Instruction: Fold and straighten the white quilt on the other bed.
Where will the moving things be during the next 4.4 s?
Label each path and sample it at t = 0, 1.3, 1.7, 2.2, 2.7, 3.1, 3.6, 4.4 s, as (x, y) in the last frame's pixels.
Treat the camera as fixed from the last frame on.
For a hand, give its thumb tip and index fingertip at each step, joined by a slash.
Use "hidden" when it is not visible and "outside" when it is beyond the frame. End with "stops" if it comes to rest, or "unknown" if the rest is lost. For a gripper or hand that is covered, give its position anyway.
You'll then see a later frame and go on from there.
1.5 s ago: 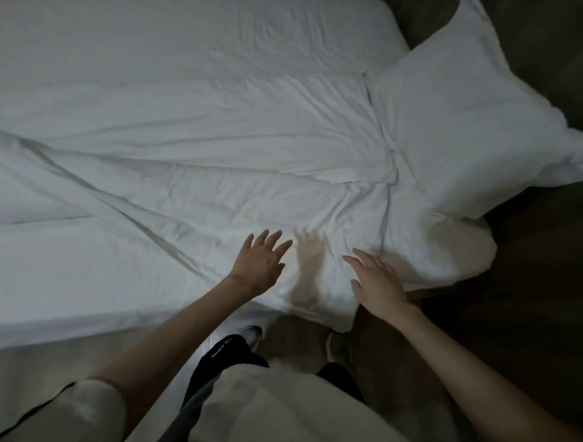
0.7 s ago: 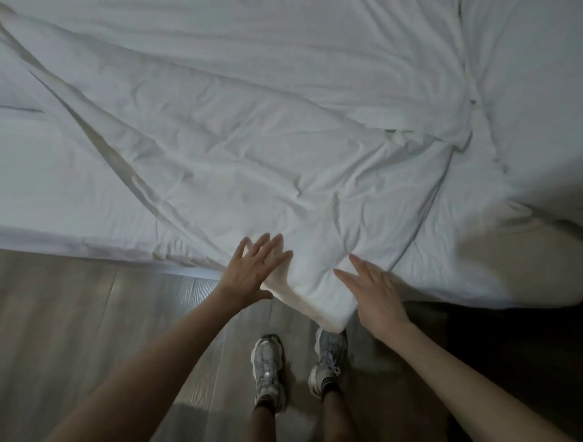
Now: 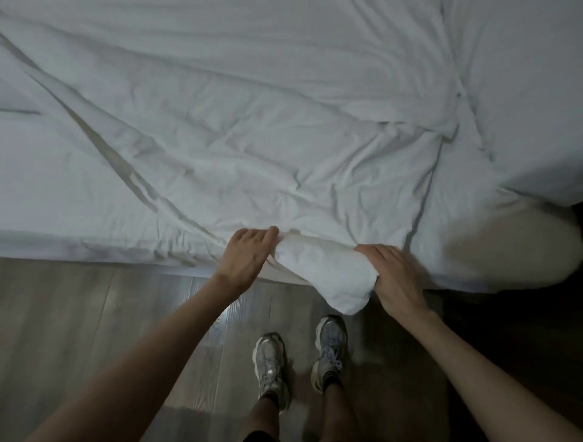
white quilt: (237, 114) outside (287, 29) (304, 35) (293, 40) outside outside outside
left hand: (269, 245)/(272, 240) outside (388, 61)/(366, 49) (389, 53)/(375, 23) (366, 44)/(349, 32) outside outside (2, 24)/outside
right hand: (371, 273)/(357, 251) outside (434, 74)/(448, 72) (438, 40)/(453, 53) (427, 30)/(452, 28) outside outside outside

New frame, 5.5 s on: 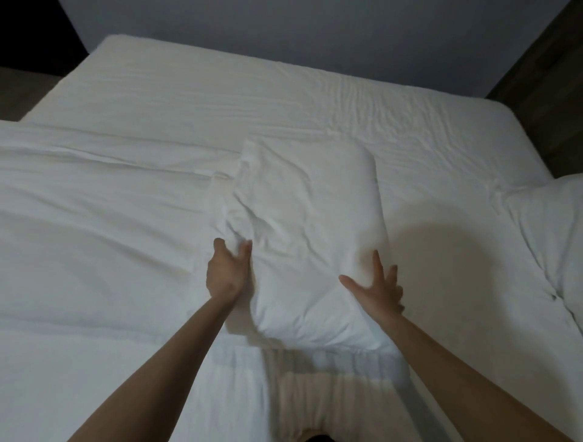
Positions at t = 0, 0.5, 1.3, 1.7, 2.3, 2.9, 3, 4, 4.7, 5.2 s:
white quilt: (200, 237) (186, 236) stops
left hand: (246, 240)/(226, 247) (203, 268)/(193, 261) (244, 293)/(224, 269) (277, 255)/(268, 228) (259, 208)/(249, 190) (310, 185)/(302, 167) (304, 177)/(298, 159) (277, 202)/(264, 189) (267, 310)/(220, 262) (274, 300)/(244, 262)
right hand: (339, 275)/(374, 251) (339, 289)/(352, 266) (344, 305)/(365, 284) (330, 249)/(335, 222) (330, 211)/(340, 193) (321, 180)/(316, 165) (317, 175)/(315, 161) (322, 205)/(328, 191) (329, 318)/(367, 272) (344, 306)/(369, 269)

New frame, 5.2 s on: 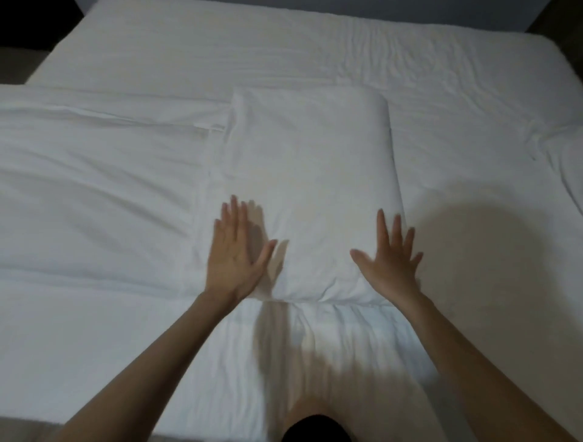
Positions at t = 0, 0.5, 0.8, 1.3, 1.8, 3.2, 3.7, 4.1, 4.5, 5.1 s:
left hand: (273, 239)/(240, 202) (295, 277)/(256, 231) (292, 274)/(252, 239) (283, 350)/(236, 283) unknown
right hand: (352, 250)/(380, 210) (337, 278)/(373, 233) (355, 280)/(375, 242) (413, 345)/(395, 283) unknown

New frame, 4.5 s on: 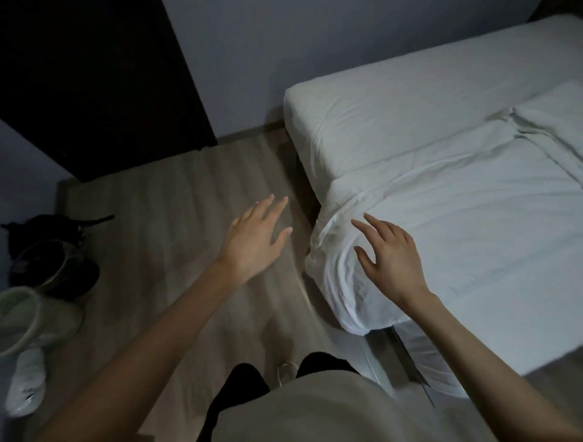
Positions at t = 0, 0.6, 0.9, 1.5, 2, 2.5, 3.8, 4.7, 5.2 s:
white quilt: (496, 196) (496, 196) (496, 196) (496, 196) (359, 261) (355, 263) (340, 265) (377, 175) (395, 142)
left hand: (289, 224)/(282, 191) (284, 190)/(287, 182) (297, 222)/(298, 220) (313, 261)/(316, 259) (319, 262)/(322, 257) (318, 264)/(325, 256) (298, 264)/(312, 268) (294, 209)/(318, 214) (320, 164)/(347, 170)
right hand: (360, 248)/(358, 225) (304, 227)/(317, 228) (308, 251)/(315, 257) (314, 278)/(320, 285) (329, 274)/(338, 284) (331, 275)/(336, 277) (308, 277)/(308, 279) (319, 228)/(312, 242) (332, 204)/(352, 197)

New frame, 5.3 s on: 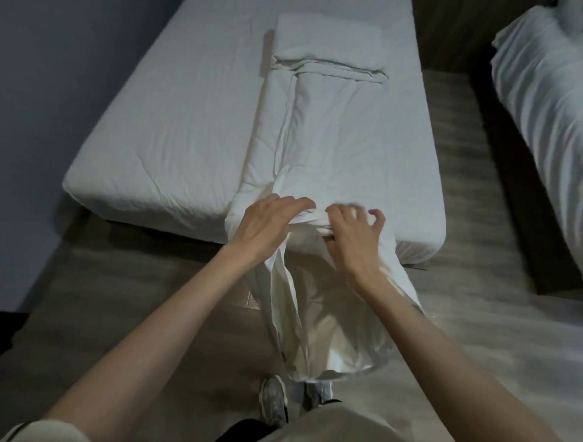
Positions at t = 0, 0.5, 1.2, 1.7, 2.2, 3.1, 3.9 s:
white quilt: (328, 155) (320, 155) (327, 140) (329, 140) (318, 129) (327, 109) (325, 112)
left hand: (280, 219)/(309, 201) (267, 287)/(289, 281) (260, 175)/(262, 173) (272, 168)/(273, 189) (238, 160)/(238, 158) (295, 57)/(325, 8) (344, 75)/(350, 46)
right hand: (336, 234)/(332, 218) (355, 159)/(345, 149) (367, 193)/(357, 183) (299, 260)/(344, 195) (366, 205)/(350, 168) (349, 33)/(336, 23) (384, 83)/(382, 67)

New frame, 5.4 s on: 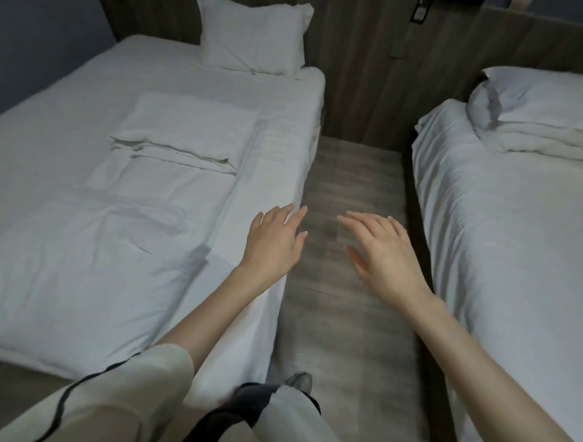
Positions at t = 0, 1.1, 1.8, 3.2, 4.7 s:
white quilt: (132, 205) (132, 205) (132, 205) (159, 215) (158, 214)
left hand: (303, 229)/(302, 203) (252, 170)/(230, 165) (171, 197)/(142, 200) (231, 221)/(197, 215) (173, 210)/(183, 250)
right hand: (350, 251)/(344, 220) (283, 119)/(265, 113) (195, 140)/(173, 135) (115, 186)/(98, 177) (119, 198)/(128, 193)

